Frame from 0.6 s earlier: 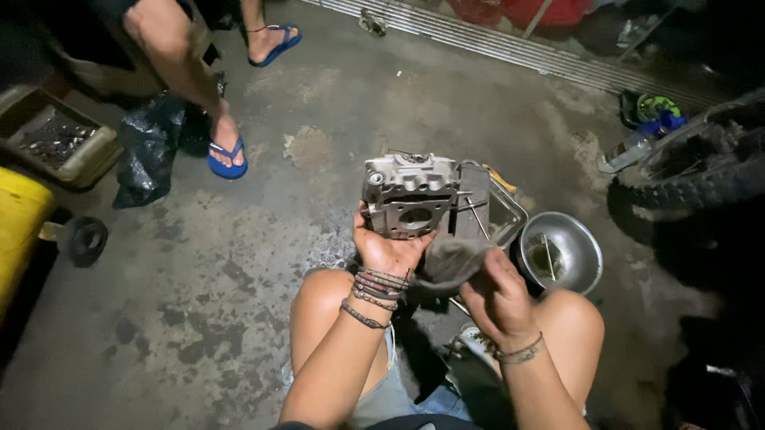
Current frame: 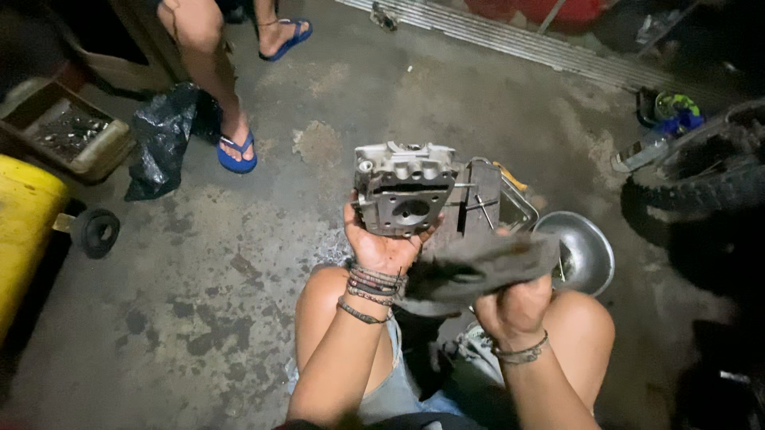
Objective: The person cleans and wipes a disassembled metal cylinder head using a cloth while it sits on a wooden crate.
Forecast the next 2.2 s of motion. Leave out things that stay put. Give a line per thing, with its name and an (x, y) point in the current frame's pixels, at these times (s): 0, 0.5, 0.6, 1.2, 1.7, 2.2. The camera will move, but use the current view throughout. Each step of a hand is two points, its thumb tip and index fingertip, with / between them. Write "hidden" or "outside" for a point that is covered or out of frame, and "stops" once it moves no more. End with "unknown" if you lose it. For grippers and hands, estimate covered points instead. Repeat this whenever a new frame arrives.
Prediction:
gray cleaning cloth: (478, 270) (415, 244) (400, 249) (443, 285) (425, 250) (406, 251)
left hand: (350, 191)/(393, 180) (353, 185)/(378, 170) (362, 184)/(384, 174) (346, 189)/(376, 171) (350, 189)/(374, 173) (358, 195)/(381, 178)
right hand: (522, 254)/(508, 242) (419, 265)/(434, 246) (406, 261)/(421, 240) (467, 265)/(478, 266) (429, 270)/(445, 262) (406, 259)/(420, 251)

